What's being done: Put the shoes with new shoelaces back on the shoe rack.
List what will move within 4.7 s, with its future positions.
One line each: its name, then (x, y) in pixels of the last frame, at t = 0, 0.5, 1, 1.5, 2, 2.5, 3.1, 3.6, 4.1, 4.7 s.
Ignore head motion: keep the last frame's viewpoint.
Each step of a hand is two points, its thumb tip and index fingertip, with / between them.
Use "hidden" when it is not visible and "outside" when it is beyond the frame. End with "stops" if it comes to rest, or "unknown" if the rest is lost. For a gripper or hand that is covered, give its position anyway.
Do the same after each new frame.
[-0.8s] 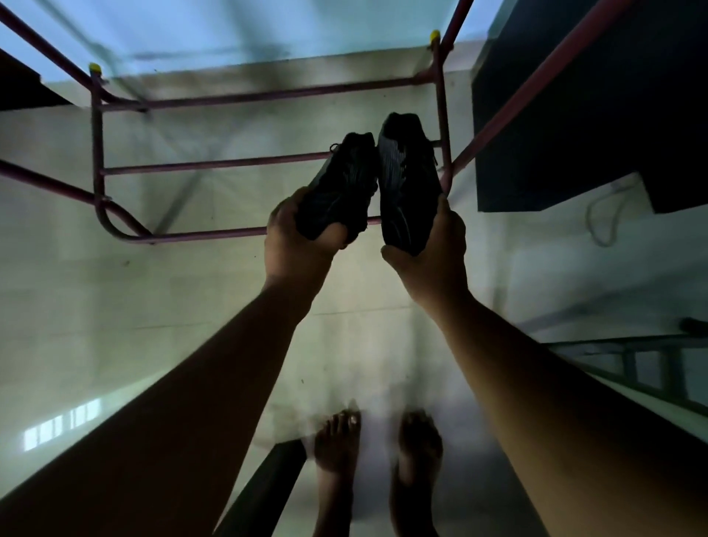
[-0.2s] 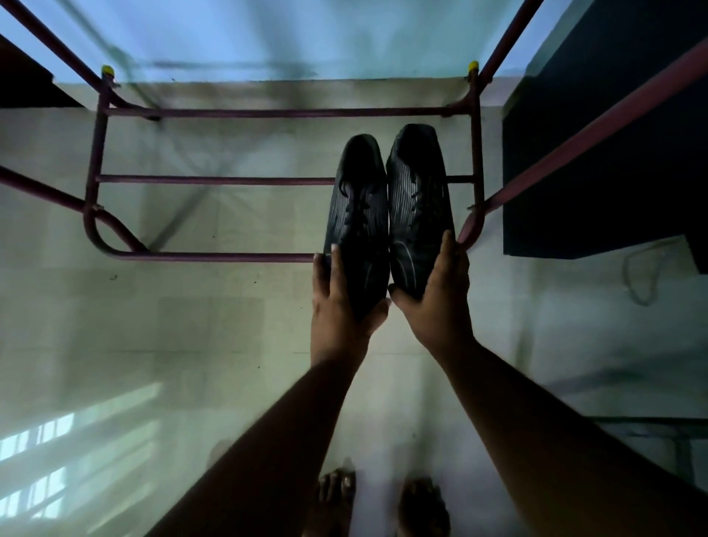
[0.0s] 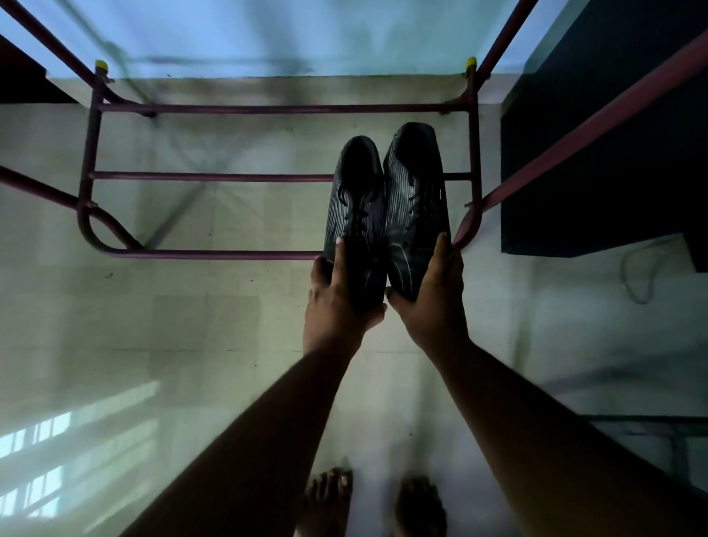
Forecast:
black lace-up shoe: (356, 221) (352, 215) (349, 211) (352, 194) (349, 189) (351, 193) (351, 193) (351, 193) (351, 193) hidden
black lace-up shoe: (416, 210) (413, 212) (411, 211) (417, 198) (408, 193) (412, 198) (412, 198) (412, 198) (412, 198) hidden
left hand: (382, 310)/(336, 237) (373, 297)/(323, 240) (369, 280)/(317, 242) (366, 266)/(323, 219) (371, 283)/(343, 221) (380, 291)/(330, 236) unknown
right hand: (387, 286)/(446, 234) (385, 292)/(442, 237) (385, 282)/(441, 247) (369, 242)/(378, 223) (388, 265)/(432, 215) (396, 291)/(439, 251) unknown

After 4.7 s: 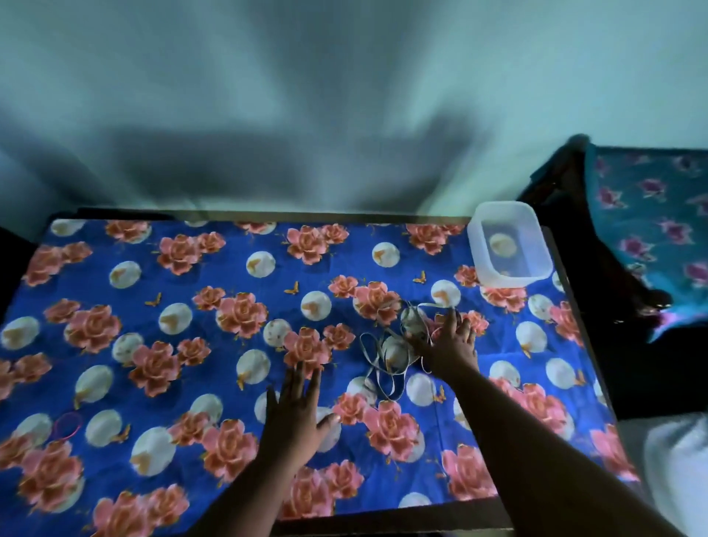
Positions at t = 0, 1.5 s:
bunch of grey shoelaces: (403, 348) (533, 237)
left hand: (338, 410)/(316, 362) (451, 365)/(425, 320)
right hand: (406, 331)/(455, 307) (541, 244)/(539, 235)

